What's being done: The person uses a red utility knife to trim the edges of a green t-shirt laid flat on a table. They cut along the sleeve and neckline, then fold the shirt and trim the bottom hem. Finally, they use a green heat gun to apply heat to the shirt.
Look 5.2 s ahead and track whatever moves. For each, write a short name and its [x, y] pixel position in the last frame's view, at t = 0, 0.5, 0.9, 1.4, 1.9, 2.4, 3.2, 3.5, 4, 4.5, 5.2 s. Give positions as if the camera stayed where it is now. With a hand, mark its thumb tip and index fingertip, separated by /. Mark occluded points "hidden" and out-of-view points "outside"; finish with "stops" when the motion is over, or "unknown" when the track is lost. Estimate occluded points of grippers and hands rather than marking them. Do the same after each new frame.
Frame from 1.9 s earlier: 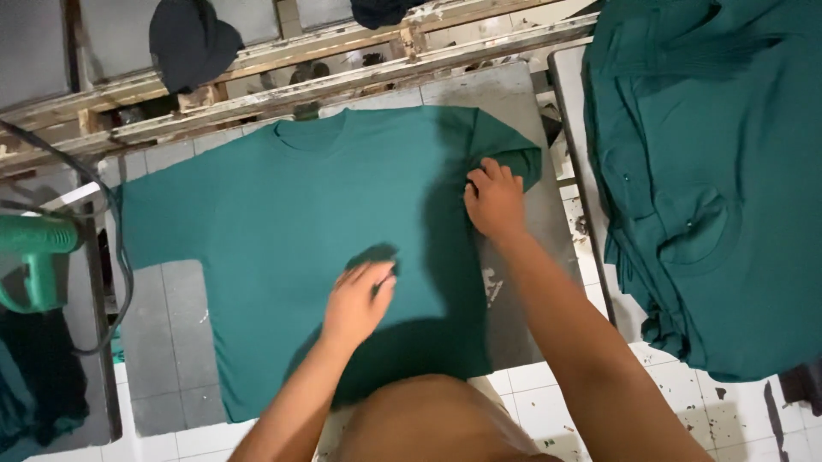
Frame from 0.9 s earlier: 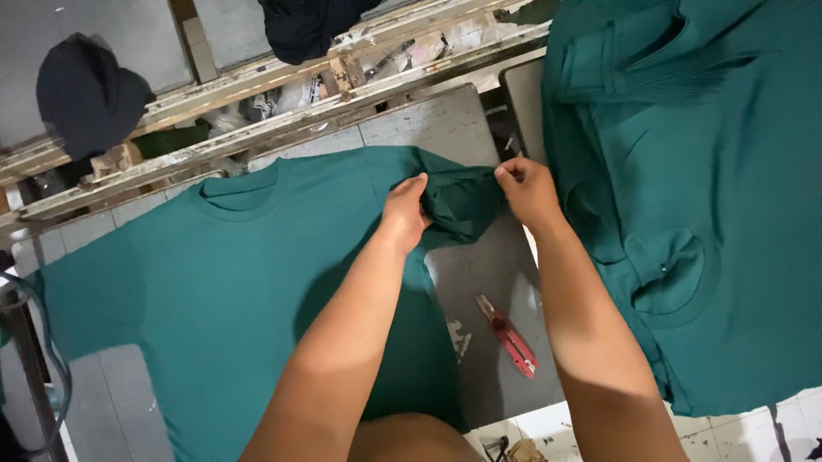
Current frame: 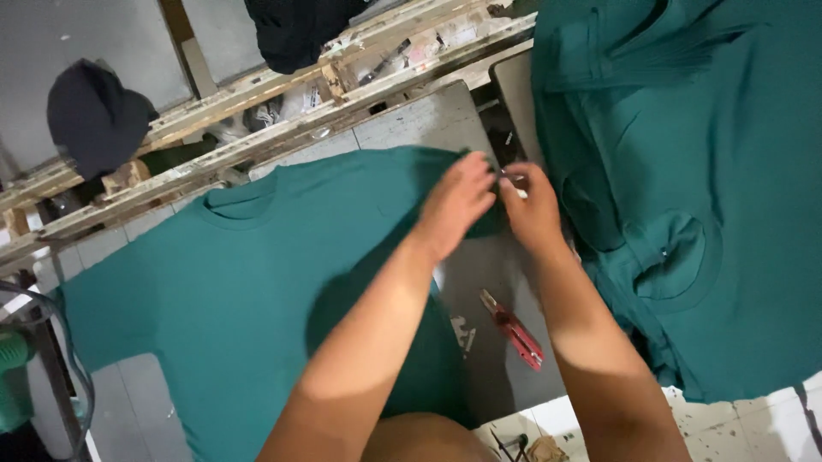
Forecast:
green t-shirt: [285, 321] [299, 322] [299, 322] [299, 322] [299, 322] [299, 322] [322, 305] [346, 299] [338, 294] [306, 309] [298, 313]
red utility knife: [515, 331] [500, 325] [515, 294] [302, 131] [283, 128] [287, 124] [294, 115] stops
left hand: [465, 172]/[479, 157] [347, 283]/[351, 265] [228, 366]/[206, 348] [228, 367]/[206, 348] [227, 366]/[204, 347] [228, 367]/[206, 347] [231, 362]/[206, 345] [227, 366]/[205, 346] [237, 359]/[211, 341] [230, 365]/[205, 344] [228, 362]/[201, 343]
right hand: [507, 180]/[509, 171] [491, 335]/[500, 317] [513, 306]/[513, 296] [301, 135]/[325, 144] [289, 136]/[284, 114] [286, 147]/[258, 109] [473, 176]/[487, 164] [487, 142]/[496, 131] [513, 124]/[532, 121] [492, 198]/[501, 188] [439, 213]/[444, 175]

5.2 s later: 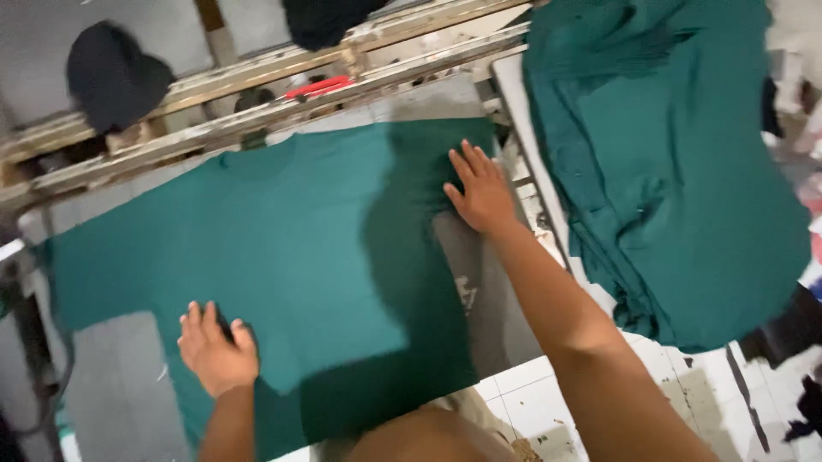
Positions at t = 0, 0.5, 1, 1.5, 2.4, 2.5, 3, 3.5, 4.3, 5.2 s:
green t-shirt: [306, 282] [330, 273] [330, 273] [329, 274] [315, 285] [315, 280] [314, 279] [306, 279] [304, 275] [309, 285]
left hand: [235, 324]/[209, 306] [178, 317]/[159, 312] [92, 303]/[55, 301] [64, 263]/[43, 251] [90, 271]/[82, 272] [99, 273]/[95, 267] [54, 312]/[60, 301] [103, 336]/[97, 328] [112, 351]/[100, 338] [104, 287]/[73, 265]
right hand: [446, 184]/[451, 152] [346, 237]/[338, 209] [300, 271]/[295, 246] [304, 272]/[299, 246] [285, 265]/[287, 248] [240, 268]/[231, 252] [115, 278]/[134, 265] [122, 253]/[132, 258] [121, 261]/[126, 262] [304, 270]/[295, 237]

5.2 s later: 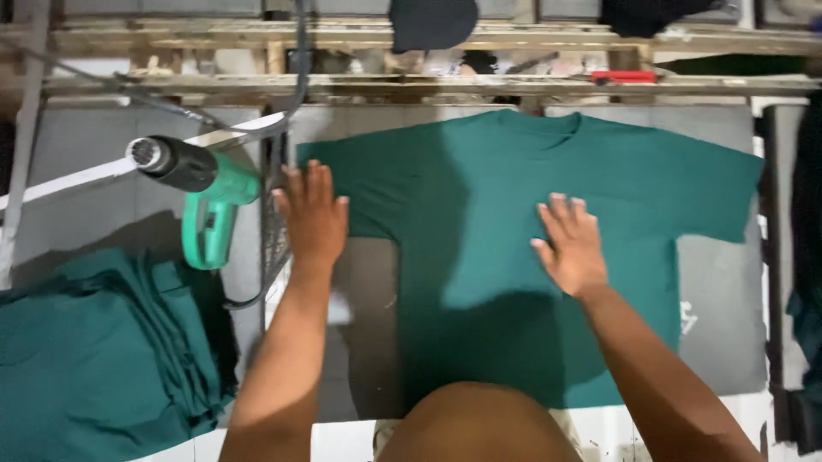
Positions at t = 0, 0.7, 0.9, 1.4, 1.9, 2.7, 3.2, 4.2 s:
left hand: [344, 198]/[325, 168] [474, 362]/[468, 324] [441, 404]/[425, 370] [428, 402]/[406, 384] [383, 351]/[375, 357] [383, 354]/[379, 352] [404, 359]/[398, 350] [398, 372]/[386, 352]
right hand: [536, 241]/[541, 207] [603, 326]/[619, 287] [641, 362]/[656, 326] [618, 399]/[620, 370] [678, 323]/[671, 325] [636, 342]/[643, 326] [467, 358]/[461, 339] [464, 369]/[472, 366]

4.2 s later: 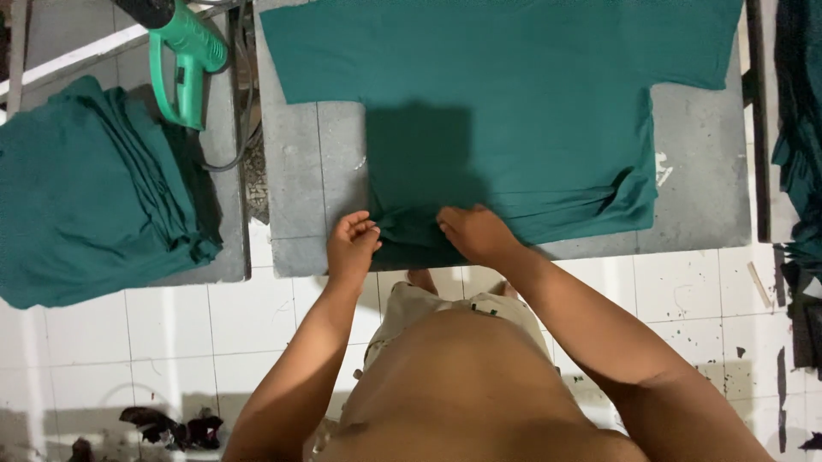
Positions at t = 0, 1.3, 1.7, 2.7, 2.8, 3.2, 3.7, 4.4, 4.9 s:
green t-shirt: [507, 109] [513, 112] [506, 116] [526, 118] [522, 120] [516, 122] [567, 128] [572, 127] [587, 129]
left hand: [376, 232]/[366, 218] [384, 242]/[378, 235] [378, 228]/[369, 231] [361, 232]/[368, 241] [361, 236]/[367, 244] [358, 245]/[359, 244] [561, 237]/[575, 239] [675, 233]/[679, 229] [674, 230]/[676, 226]
right hand: [440, 227]/[448, 227] [518, 211]/[516, 207] [638, 209]/[657, 194] [689, 193]/[688, 200] [684, 196]/[679, 203] [671, 209]/[667, 214] [701, 224]/[700, 230] [670, 229]/[655, 231] [689, 229]/[690, 236]

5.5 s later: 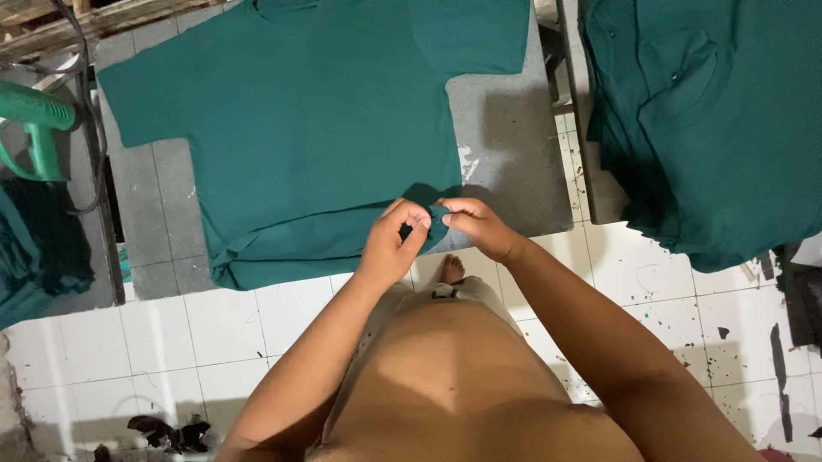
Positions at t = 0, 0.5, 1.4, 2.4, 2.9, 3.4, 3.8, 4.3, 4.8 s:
green t-shirt: [324, 135] [322, 135] [322, 132] [306, 119] [309, 118] [314, 103] [312, 108] [324, 120] [327, 117]
red utility knife: hidden hidden hidden hidden outside [413, 63] [471, 175] [465, 198] [457, 193]
left hand: [427, 221]/[428, 224] [427, 220]/[428, 219] [409, 202]/[411, 206] [382, 183]/[381, 183] [342, 185]/[351, 184] [352, 185]/[357, 181] [389, 180]/[396, 168] [419, 170]/[427, 158] [418, 163]/[423, 154]
right hand: [446, 217]/[447, 225] [441, 215]/[448, 223] [433, 211]/[437, 221] [440, 173]/[447, 187] outside unknown

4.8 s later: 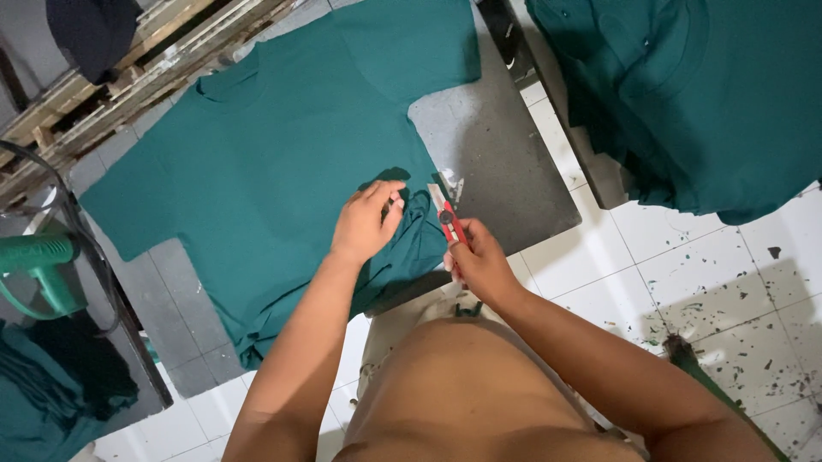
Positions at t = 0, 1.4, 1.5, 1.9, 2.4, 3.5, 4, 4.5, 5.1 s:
red utility knife: [448, 222] [429, 227] [429, 227] [423, 231] [410, 209] [468, 215] [505, 176] [450, 118] [531, 90]
left hand: [400, 202]/[403, 191] [396, 201]/[395, 200] [395, 202]/[394, 201] [394, 201]/[393, 202] [386, 195]/[386, 195] [403, 194]/[406, 173] [431, 256]/[425, 229] [471, 311]/[471, 300] [415, 230]/[411, 208]
right hand: [451, 244]/[446, 231] [435, 246]/[432, 235] [432, 247]/[431, 235] [427, 248]/[423, 238] [416, 227]/[412, 218] [471, 234]/[463, 217] [504, 198]/[503, 183] [438, 130]/[441, 113] [506, 112]/[500, 103]

